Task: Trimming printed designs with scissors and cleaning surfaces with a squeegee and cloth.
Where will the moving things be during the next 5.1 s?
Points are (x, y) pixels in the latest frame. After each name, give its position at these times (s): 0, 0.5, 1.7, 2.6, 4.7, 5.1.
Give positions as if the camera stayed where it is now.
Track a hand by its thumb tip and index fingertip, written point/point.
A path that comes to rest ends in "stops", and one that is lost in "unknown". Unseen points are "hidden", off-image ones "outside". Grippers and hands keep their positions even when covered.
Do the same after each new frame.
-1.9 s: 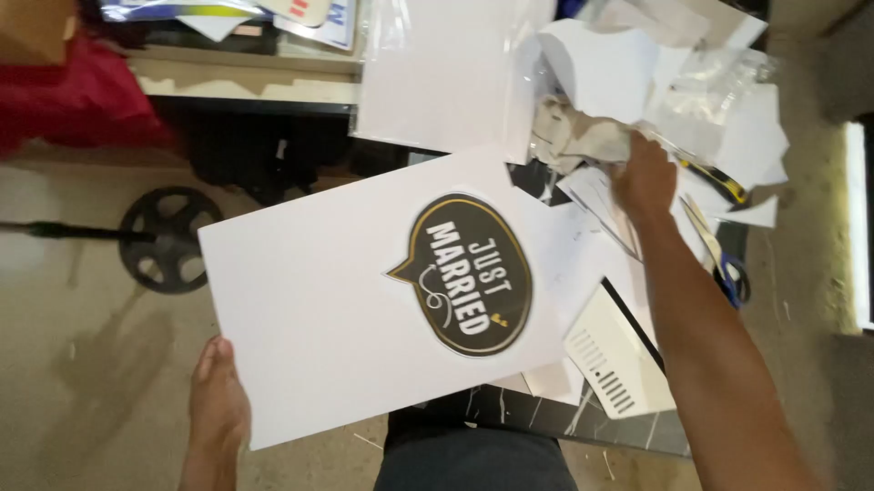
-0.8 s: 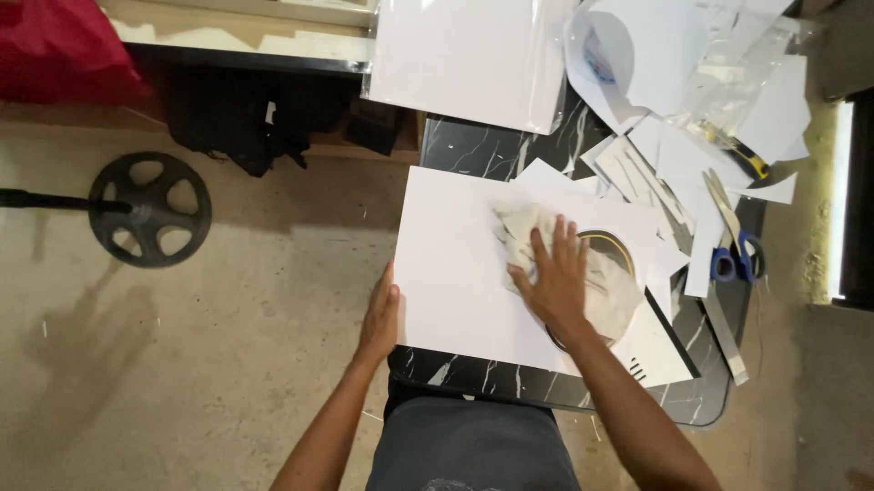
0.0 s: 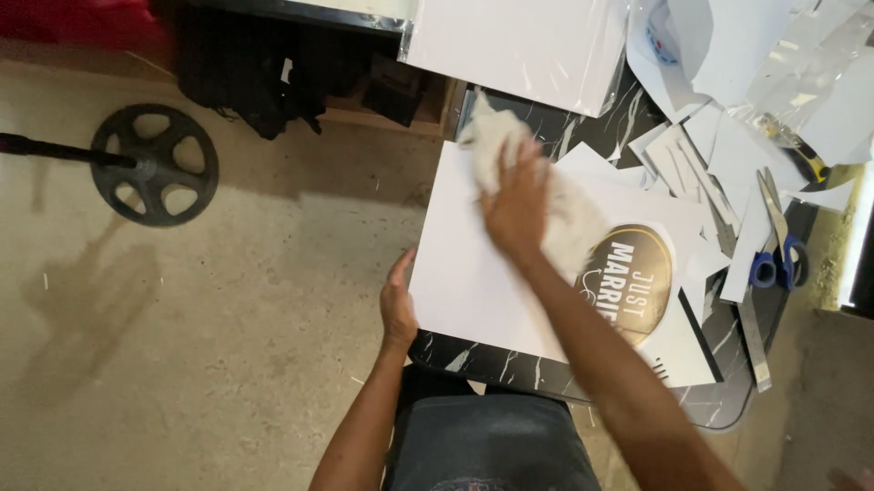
white board with Just Married print: (546, 259) (550, 260) (539, 262) (526, 249) (505, 228) (505, 228)
off-white cloth: (539, 198) (556, 338) (543, 223) (503, 291) (670, 262) (670, 262)
left hand: (393, 279)/(410, 251) (404, 268)/(406, 257) (418, 273)/(416, 252) (419, 267)/(411, 249) unknown
right hand: (469, 213)/(478, 165) (541, 377)/(531, 332) (493, 232)/(525, 197) (475, 328)/(479, 283) outside outside

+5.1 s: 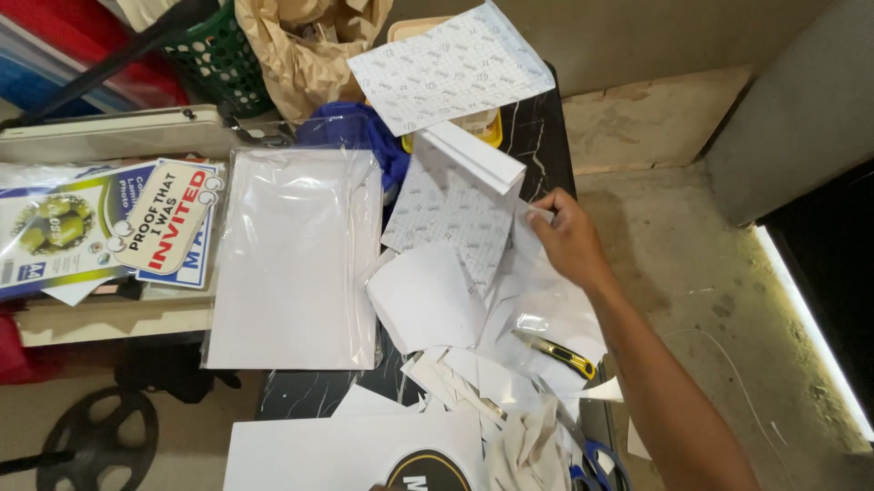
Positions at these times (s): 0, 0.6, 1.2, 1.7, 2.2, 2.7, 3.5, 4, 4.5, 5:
Singles printed sheet: (457, 211) (428, 273) (423, 269) (415, 267) (331, 204) (297, 214) (104, 235) outside outside (124, 490)
clear plastic film: (526, 307) (526, 307) (526, 307) (526, 307) (443, 316) (407, 342) (452, 352) (401, 373) (514, 250) (500, 196)
smaller creased white paper: (471, 155) (410, 321) (278, 336) stops
left hand: (417, 487)/(414, 484) (416, 355)/(397, 301) (468, 343)/(432, 284) (415, 285)/(420, 308) (331, 215)/(343, 225) (291, 251)/(306, 242) outside outside outside outside
right hand: (528, 217)/(533, 217) (506, 260)/(511, 255) (481, 253)/(486, 246) (497, 305)/(483, 295) (491, 348)/(481, 330) (460, 308)/(454, 259) (484, 308)/(462, 287) (418, 457)/(410, 385) (496, 251)/(531, 241) (377, 319)/(411, 292)

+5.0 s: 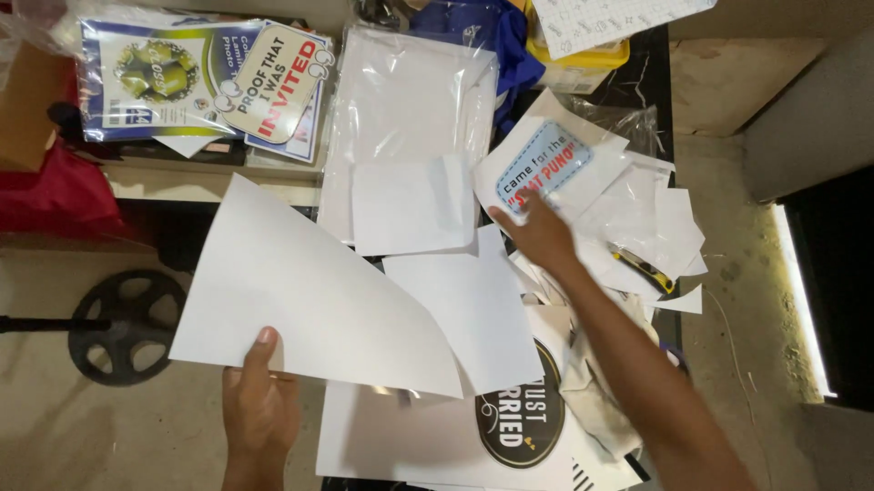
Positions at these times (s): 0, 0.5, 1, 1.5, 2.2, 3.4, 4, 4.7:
Singles printed sheet: (307, 300) (257, 297) (299, 298) (358, 336) (459, 390) (472, 391) (473, 401) (406, 319)
blue-handled scissors: (672, 357) (672, 357) (672, 357) (672, 357) (672, 357) (673, 401) (634, 395) (616, 427)
larger white backing paper: (471, 311) (482, 298) (547, 228) stops
smaller creased white paper: (412, 203) (507, 166) (690, 158) (628, 186) stops
left hand: (272, 330)/(267, 310) (222, 327)/(233, 309) (260, 335)/(268, 301) (321, 374)/(325, 332) (393, 410)/(393, 384) (377, 410)/(392, 386) (357, 370)/(394, 357) (475, 381)/(486, 362)
right hand: (498, 210)/(526, 192) (569, 216)/(574, 217) (659, 216)/(677, 208) (539, 275)/(560, 247) (570, 383)/(585, 374) (666, 409)/(665, 397) (592, 418)/(595, 391) (569, 446)/(571, 418)

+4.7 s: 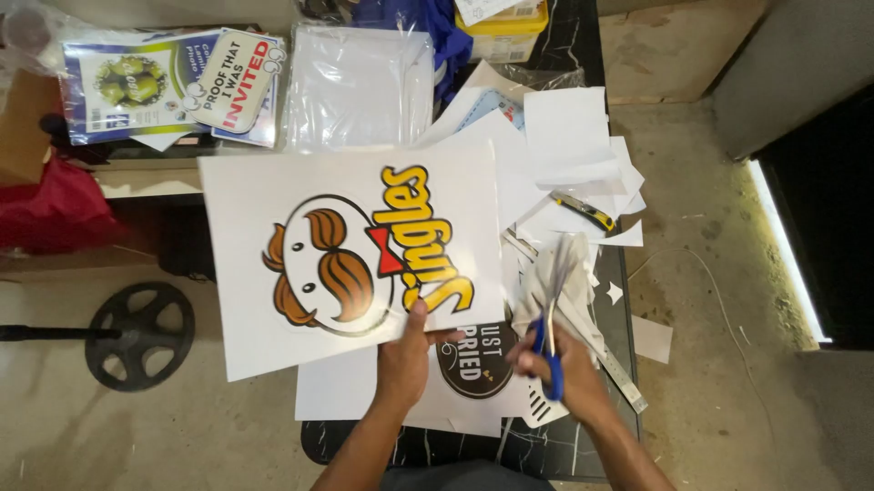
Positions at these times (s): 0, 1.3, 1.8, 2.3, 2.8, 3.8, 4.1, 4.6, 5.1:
Singles printed sheet: (355, 256) (360, 262) (393, 273) (420, 268) (446, 249) (414, 208) (430, 230) (399, 207) (384, 177)
blue-handled scissors: (549, 327) (514, 349) (527, 338) (547, 323) (563, 283) (557, 214) (554, 232) (545, 276) (512, 336)
left hand: (421, 304)/(436, 293) (449, 303)/(458, 327) (464, 310)/(470, 331) (477, 318)/(473, 351) (493, 305)/(490, 328) (414, 268)/(419, 263) (386, 267)/(406, 247) (459, 284)/(474, 276) (457, 275)/(477, 271)
right hand: (517, 359)/(524, 341) (485, 380)/(489, 365) (496, 356)/(498, 356) (516, 335)/(515, 334) (533, 291)/(527, 287) (547, 211)/(526, 228) (525, 261)/(529, 252) (510, 307)/(517, 290) (483, 376)/(491, 359)

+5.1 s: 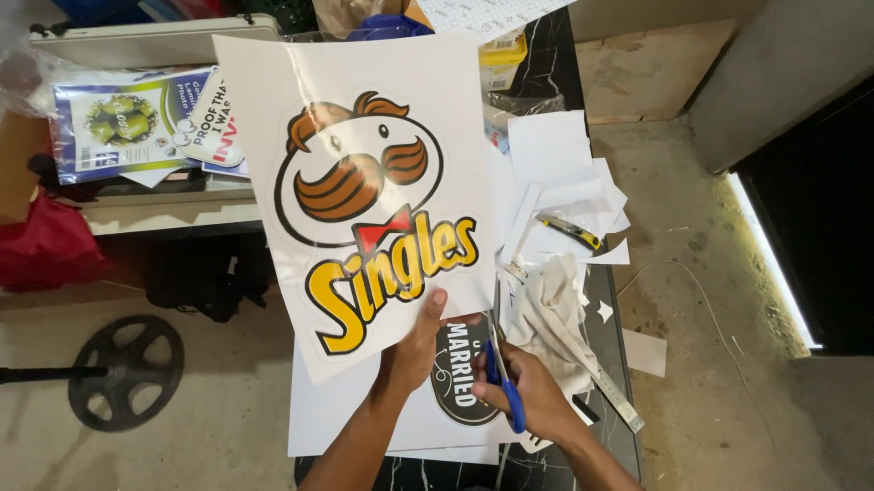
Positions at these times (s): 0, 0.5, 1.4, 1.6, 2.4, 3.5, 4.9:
Singles printed sheet: (366, 198) (392, 195) (422, 221) (422, 227) (463, 264) (446, 232) (351, 236)
blue-handled scissors: (497, 348) (505, 348) (526, 328) (529, 326) (554, 290) (555, 216) (491, 338)
left hand: (440, 290)/(460, 285) (453, 297)/(461, 303) (472, 316)/(475, 325) (474, 321)/(477, 326) (486, 347)/(484, 357) (450, 317)/(452, 305) (435, 278)/(447, 273)
right hand: (471, 389)/(479, 371) (478, 373)/(486, 372) (492, 339)/(492, 332) (494, 338)/(494, 331) (526, 296)/(513, 282) (543, 223)/(533, 235) (469, 370)/(475, 360)

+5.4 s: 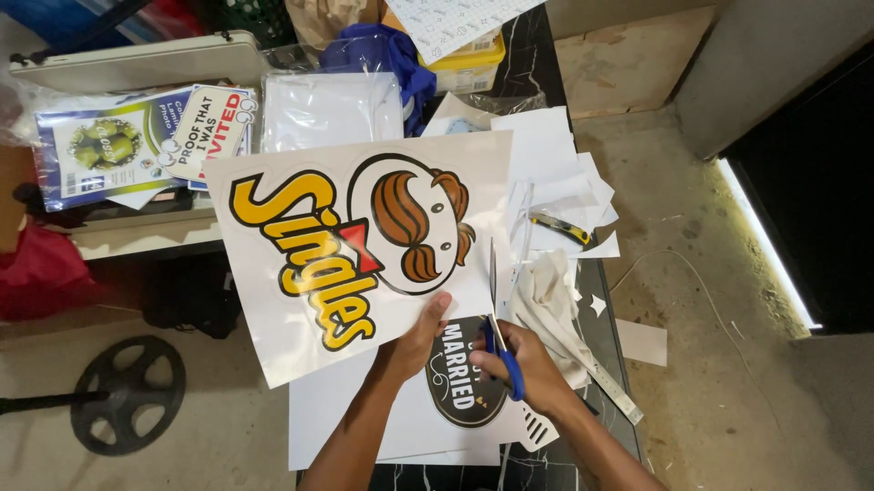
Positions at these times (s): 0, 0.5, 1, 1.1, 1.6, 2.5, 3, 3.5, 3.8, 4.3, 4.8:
Singles printed sheet: (362, 248) (384, 261) (401, 267) (408, 269) (422, 267) (295, 309) (326, 373) (442, 320) (454, 334) (368, 377) (356, 374)
blue-handled scissors: (497, 330) (509, 324) (517, 311) (523, 299) (531, 279) (547, 211) (531, 228) (535, 242) stops
left hand: (444, 294)/(447, 301) (458, 309)/(458, 303) (467, 319)/(475, 311) (470, 322)/(473, 312) (478, 327)/(478, 319) (372, 337)/(376, 338) (395, 395)/(400, 406) (404, 405)/(411, 390) (313, 421)/(324, 406) (330, 436)/(317, 420) (310, 425)/(303, 405)
right hand: (469, 356)/(477, 348) (477, 343)/(480, 340) (488, 326)/(486, 319) (492, 316)/(489, 303) (502, 293)/(500, 284) (541, 240)/(558, 227) (529, 267)/(535, 248) (519, 327)/(518, 311) (512, 302)/(507, 298) (383, 315)/(386, 301) (392, 394)/(401, 353)

